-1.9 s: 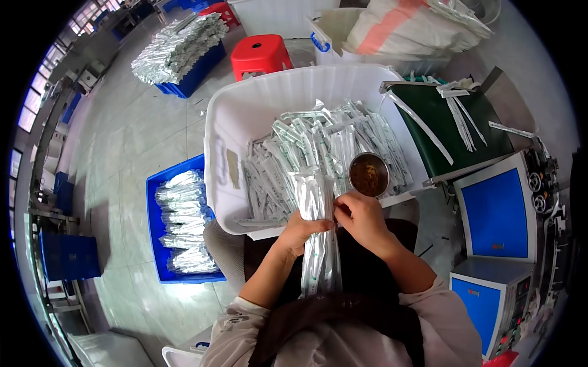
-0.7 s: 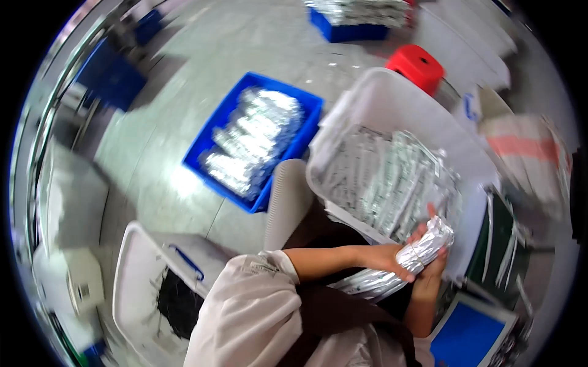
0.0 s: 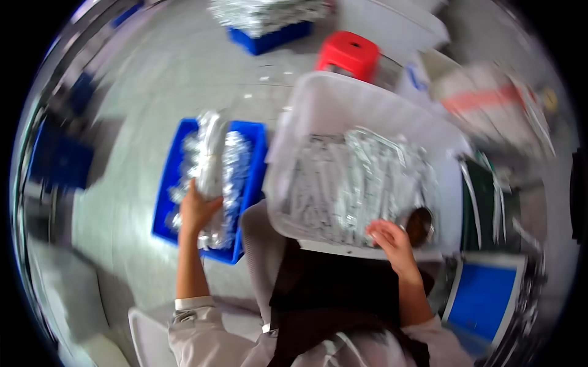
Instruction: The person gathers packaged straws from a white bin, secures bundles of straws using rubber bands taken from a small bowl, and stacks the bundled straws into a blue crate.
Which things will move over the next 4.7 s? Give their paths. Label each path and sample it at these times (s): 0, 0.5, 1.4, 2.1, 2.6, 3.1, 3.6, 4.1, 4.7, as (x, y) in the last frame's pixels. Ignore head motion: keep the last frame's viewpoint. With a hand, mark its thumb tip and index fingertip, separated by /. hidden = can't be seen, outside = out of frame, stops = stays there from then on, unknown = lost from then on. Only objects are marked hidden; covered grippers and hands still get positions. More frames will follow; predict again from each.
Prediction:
small metal bowl of rubber bands: (418, 227) (412, 219) (489, 228) stops
bundle of packaged straws: hidden hidden hidden (401, 207) (422, 217) (413, 212) (443, 230) (402, 251) (379, 243)
left hand: (221, 201)/(195, 179) (322, 226)/(319, 208) (321, 223)/(319, 214) (322, 222)/(318, 216) (321, 226)/(316, 221) (321, 224)/(315, 218) (399, 237)/(383, 225) (411, 239)/(409, 236) (386, 234)/(383, 219)
right hand: (375, 234)/(373, 224) (429, 227)/(432, 224) (428, 209)/(446, 199) (391, 214)/(412, 199) (418, 216)/(425, 208) (406, 216)/(415, 209) (435, 232)/(435, 224) (403, 263)/(418, 248) (389, 256)/(393, 257)

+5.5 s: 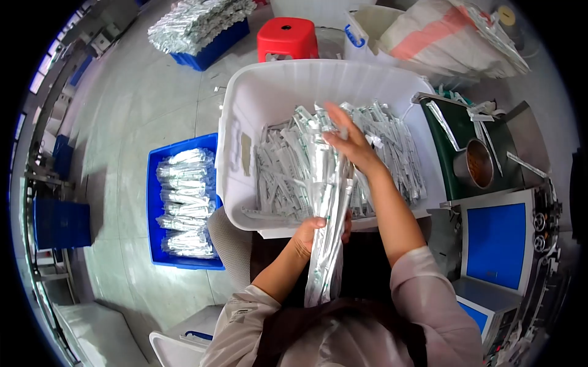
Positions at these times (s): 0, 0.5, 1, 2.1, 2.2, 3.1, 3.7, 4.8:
bundle of packaged straws: (328, 218) (336, 244) (345, 243) (345, 237) (353, 235) (356, 243) (343, 243) (335, 265)
left hand: (321, 223)/(350, 213) (332, 225)/(351, 220) (341, 232)/(366, 223) (346, 240)/(357, 214) (354, 236)/(363, 213) (371, 245)/(376, 220) (359, 250)/(361, 228) (357, 268)/(365, 246)
right hand: (328, 132)/(328, 110) (317, 171)/(316, 173) (344, 290)/(329, 267) (465, 138)/(464, 135) (475, 155)/(472, 155) (380, 222)/(381, 200) (374, 215)/(375, 195) (349, 250)/(341, 160)

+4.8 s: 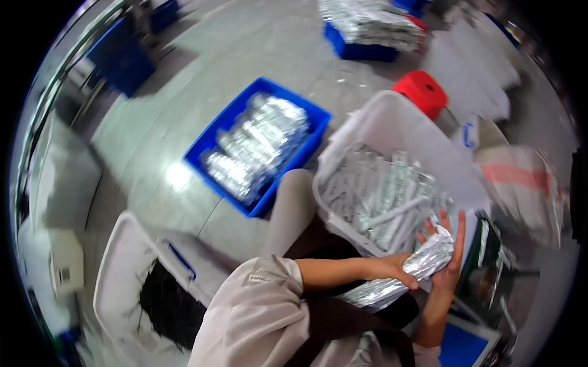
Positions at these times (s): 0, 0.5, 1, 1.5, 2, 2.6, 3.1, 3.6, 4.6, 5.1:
bundle of packaged straws: (404, 273) (319, 140) hidden hidden hidden hidden hidden hidden hidden hidden
bundle of packaged straws: hidden hidden hidden hidden (411, 229) (428, 233) (407, 245) (416, 255) (409, 254) (404, 257)
left hand: (418, 284)/(420, 275) (319, 186)/(316, 155) (270, 177)/(261, 169) (343, 191)/(347, 174) (343, 190)/(344, 186) (412, 216)/(396, 218) (417, 244)/(419, 244) (418, 260)/(431, 259) (412, 259)/(416, 257) (411, 265)/(415, 261)
right hand: (449, 260)/(455, 212) (384, 233)/(387, 209) (403, 239)/(410, 235) (395, 216)/(424, 218) (403, 226)/(418, 231) (424, 227)/(426, 227) (389, 267)/(388, 253) (470, 211)/(444, 192) (532, 220)/(528, 220) (435, 232)/(429, 234)

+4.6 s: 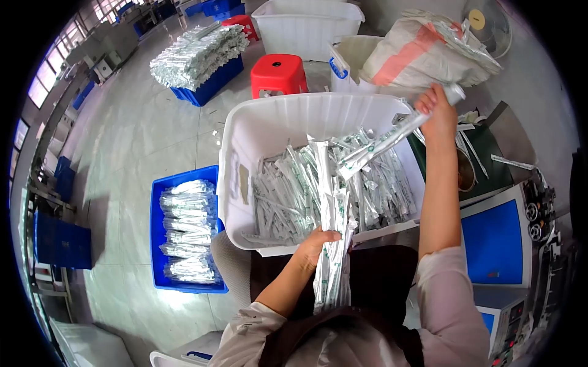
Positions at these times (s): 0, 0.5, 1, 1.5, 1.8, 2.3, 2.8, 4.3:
bundle of packaged straws: (334, 234) (338, 237) (338, 254) (335, 248) (345, 251) (344, 251) (357, 252) (324, 253)
left hand: (338, 237)/(347, 228) (343, 243)/(352, 230) (335, 245)/(363, 224) (329, 223)/(338, 217) (350, 241)/(351, 227) (342, 235)/(349, 214) (362, 250)/(370, 222) (325, 258)/(345, 238)
right hand: (435, 81)/(431, 85) (350, 190)/(349, 194) (320, 206)/(318, 220) (332, 240)/(351, 202) (330, 200)/(339, 163) (379, 255)/(377, 239) (461, 165)/(458, 167) (356, 216)/(351, 189)

